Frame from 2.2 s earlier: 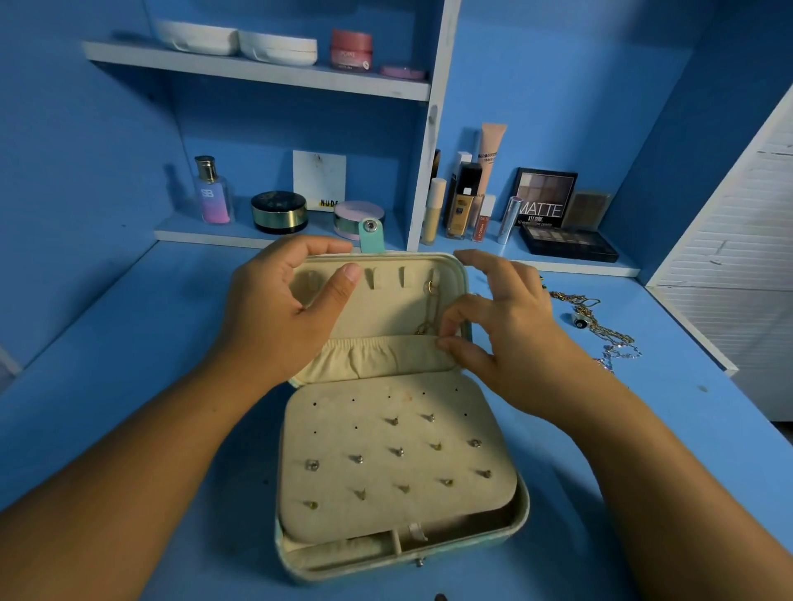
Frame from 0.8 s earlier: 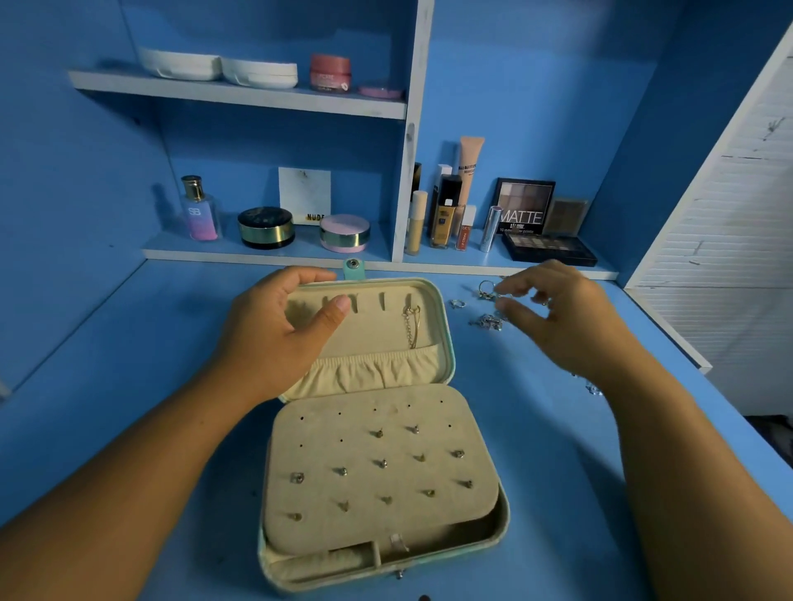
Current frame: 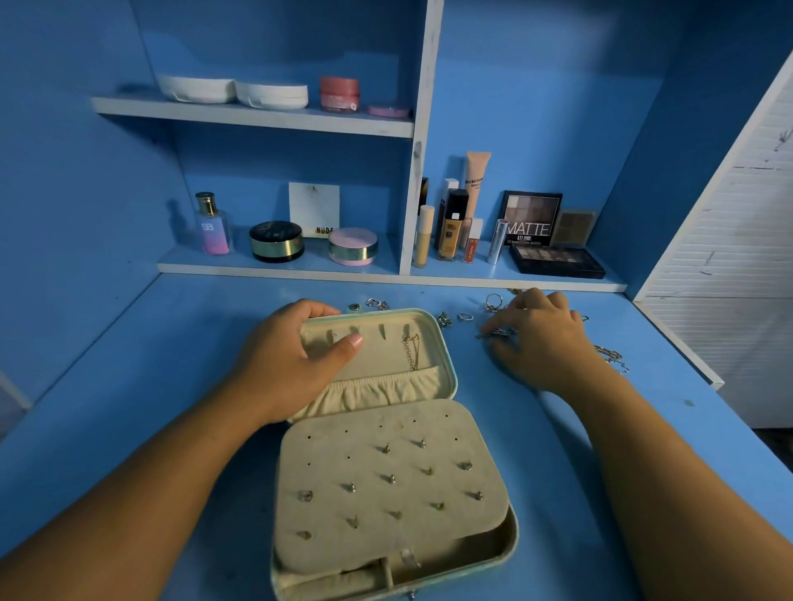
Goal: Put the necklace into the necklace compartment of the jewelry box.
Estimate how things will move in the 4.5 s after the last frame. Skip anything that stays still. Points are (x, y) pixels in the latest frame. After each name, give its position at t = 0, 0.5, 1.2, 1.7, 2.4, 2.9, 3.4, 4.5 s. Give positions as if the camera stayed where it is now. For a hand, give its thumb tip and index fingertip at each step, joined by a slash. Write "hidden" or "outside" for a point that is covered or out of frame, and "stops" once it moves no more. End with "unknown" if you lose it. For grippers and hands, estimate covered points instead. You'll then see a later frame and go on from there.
mint green jewelry box: (387, 446) (389, 450) (405, 471) stops
thin silver necklace: (498, 332) (501, 312) (466, 336) (402, 329) (426, 287) (420, 272) (424, 320) (432, 346)
left hand: (356, 333)/(341, 314) (361, 337)/(346, 320) (399, 353)/(396, 320) (400, 337)/(403, 338) (352, 255)/(366, 261) (351, 262)/(357, 256) (378, 294)/(380, 314) (422, 338)/(436, 353)
right hand: (486, 336)/(480, 322) (507, 291)/(500, 297) (442, 293)/(433, 272) (406, 320)/(399, 298) (458, 307)/(449, 288) (480, 283)/(468, 263) (475, 288)/(459, 293) (460, 319)/(446, 302)

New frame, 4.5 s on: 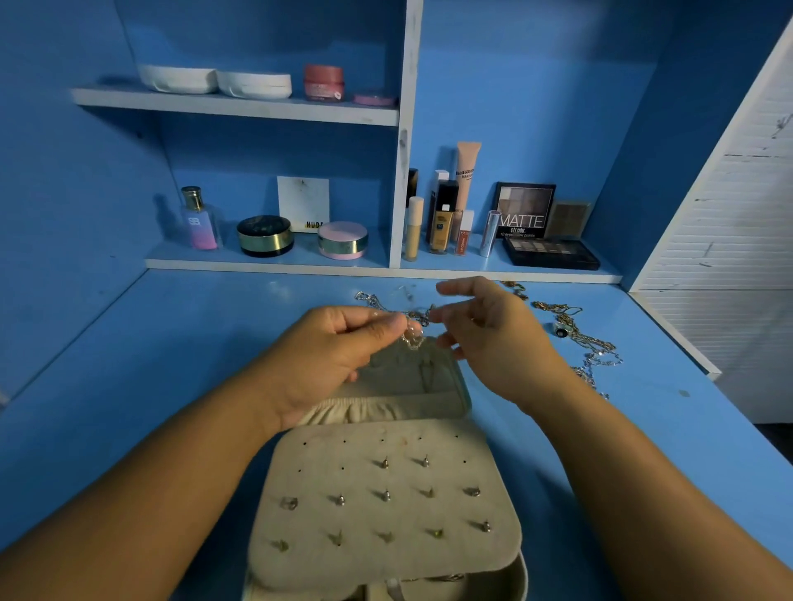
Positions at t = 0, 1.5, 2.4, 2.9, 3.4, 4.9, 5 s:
thin silver necklace: (414, 335) (419, 310) (419, 309) (402, 309) (419, 304) (396, 316) (393, 314)
left hand: (404, 327)/(420, 343) (410, 318)/(416, 306) (406, 321)/(424, 304) (389, 305)/(382, 298) (419, 333)/(423, 326) (361, 273)/(386, 283) (372, 285)/(396, 289)
right hand: (447, 309)/(432, 292) (421, 290)/(418, 284) (428, 289)/(417, 290) (411, 314)/(411, 327) (427, 295)/(419, 312) (423, 337)/(423, 349) (417, 340)/(406, 335)

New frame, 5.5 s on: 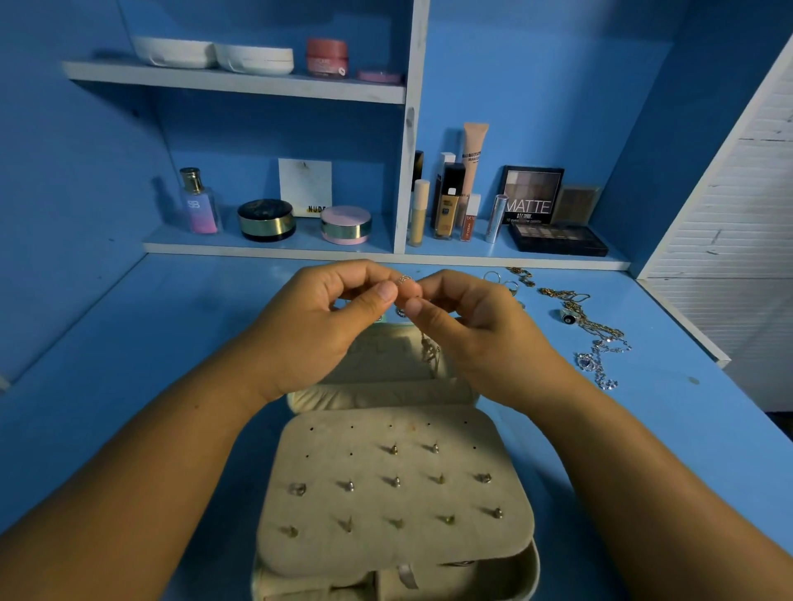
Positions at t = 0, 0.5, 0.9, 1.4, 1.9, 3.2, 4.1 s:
thin silver necklace: (406, 295) (407, 308) (412, 293) (427, 292) (425, 300) (413, 331) (402, 354)
left hand: (395, 289)/(422, 289) (392, 300)/(418, 294) (400, 330)/(411, 323) (402, 320)/(414, 313) (408, 329)/(409, 325) (414, 349)/(420, 345) (393, 314)/(373, 339)
right hand: (405, 301)/(398, 304) (418, 290)/(402, 306) (439, 269)/(419, 281) (445, 261)/(427, 266) (443, 266)/(424, 275) (415, 311)/(414, 335) (422, 315)/(420, 318)

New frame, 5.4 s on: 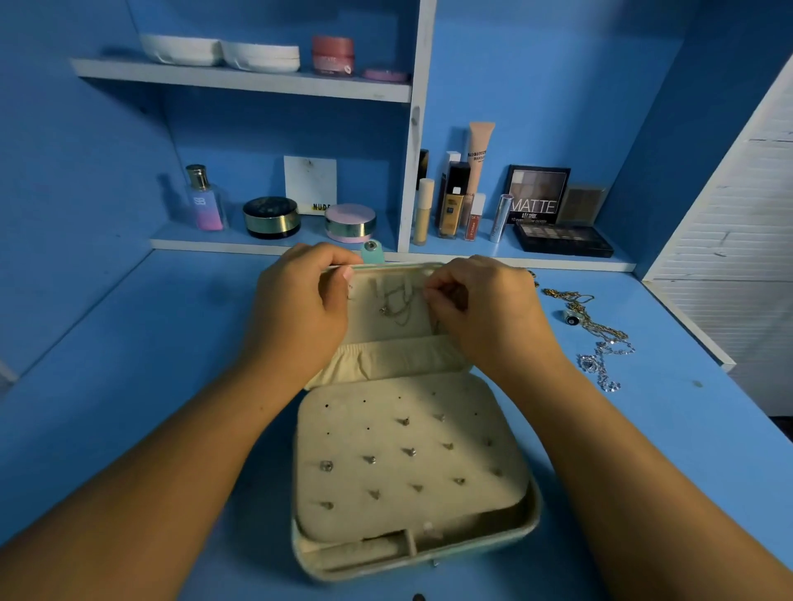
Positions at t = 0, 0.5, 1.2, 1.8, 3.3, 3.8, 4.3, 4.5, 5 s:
mint green jewelry box: (406, 419) (418, 408) stops
thin silver necklace: (399, 304) (411, 305) (421, 303) (420, 302) (425, 300) (433, 353) stops
left hand: (340, 265)/(352, 258) (346, 255)/(355, 242) (351, 252)/(364, 238) (355, 254)/(365, 239) (370, 274)/(369, 250) (370, 273)/(368, 247) (369, 272)/(367, 247) (369, 271)/(367, 248) (369, 280)/(367, 256)
right hand: (436, 292)/(432, 289) (439, 294)/(434, 285) (440, 332)/(444, 317) (446, 312)/(437, 299) (428, 337)/(431, 333) (423, 344)/(420, 321) (461, 309)/(461, 279) (460, 314)/(460, 288) (466, 298)/(470, 275)

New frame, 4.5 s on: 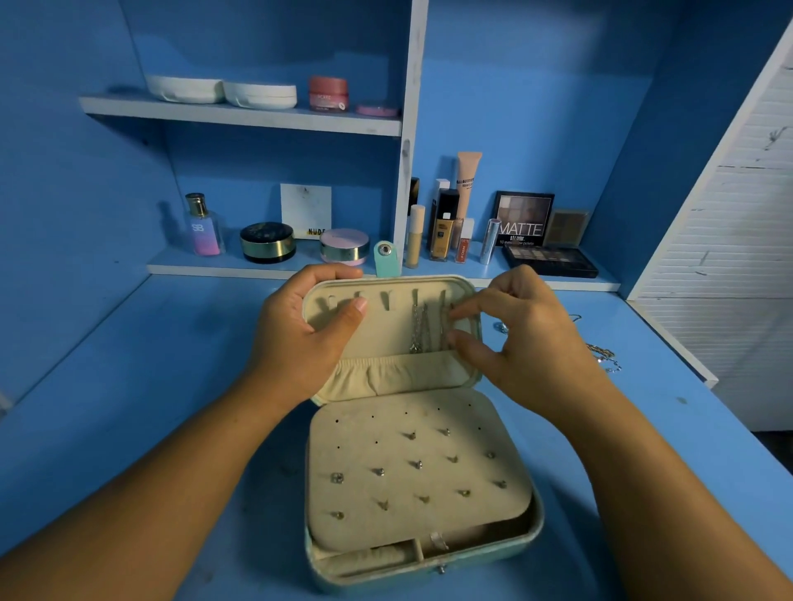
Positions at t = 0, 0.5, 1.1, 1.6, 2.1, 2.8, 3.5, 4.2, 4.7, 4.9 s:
mint green jewelry box: (413, 429) (414, 431) (425, 455) stops
silver necklace with round pendant: (610, 364) (610, 364) (610, 364) (610, 364) (599, 400) (532, 369) (492, 331) (430, 346) (421, 335) (399, 296)
left hand: (363, 296)/(361, 273) (363, 303)/(360, 281) (376, 343)/(375, 330) (373, 360)/(374, 346) (373, 359)/(373, 344) (373, 358)/(372, 344) (382, 349)/(378, 327) (416, 356)/(424, 335) (397, 330)/(396, 334) (345, 283)/(345, 289)
right hand: (451, 336)/(450, 310) (456, 320)/(459, 298) (539, 322)/(533, 318) (545, 348)/(536, 344) (567, 382)/(565, 378) (532, 362)/(535, 355) (499, 300)/(498, 308) (428, 330)/(415, 303) (437, 334)/(427, 319) (460, 314)/(440, 298)

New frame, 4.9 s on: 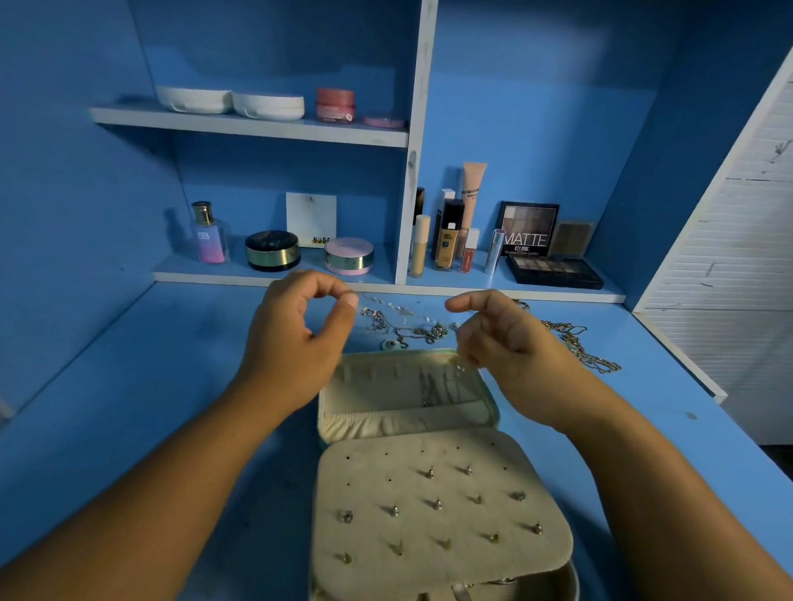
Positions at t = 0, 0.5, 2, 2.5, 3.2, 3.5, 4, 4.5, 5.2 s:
silver necklace with round pendant: (406, 310) (419, 299) (391, 308) (404, 299) (397, 317) (390, 311) (392, 326) (360, 369) (372, 385)
left hand: (351, 294)/(350, 300) (341, 283)/(340, 289) (354, 292)/(352, 295) (329, 290)/(330, 292) (399, 330)/(415, 309) (404, 328)/(415, 332) (373, 316)/(385, 325) (366, 334)/(378, 344) (384, 366)/(393, 381)
right hand: (466, 327)/(446, 311) (508, 302)/(487, 310) (466, 326)/(451, 344) (512, 271)/(500, 282) (378, 205)/(392, 218) (398, 195)/(412, 213) (450, 310)/(452, 322) (402, 351)/(410, 341) (418, 349)/(413, 342)

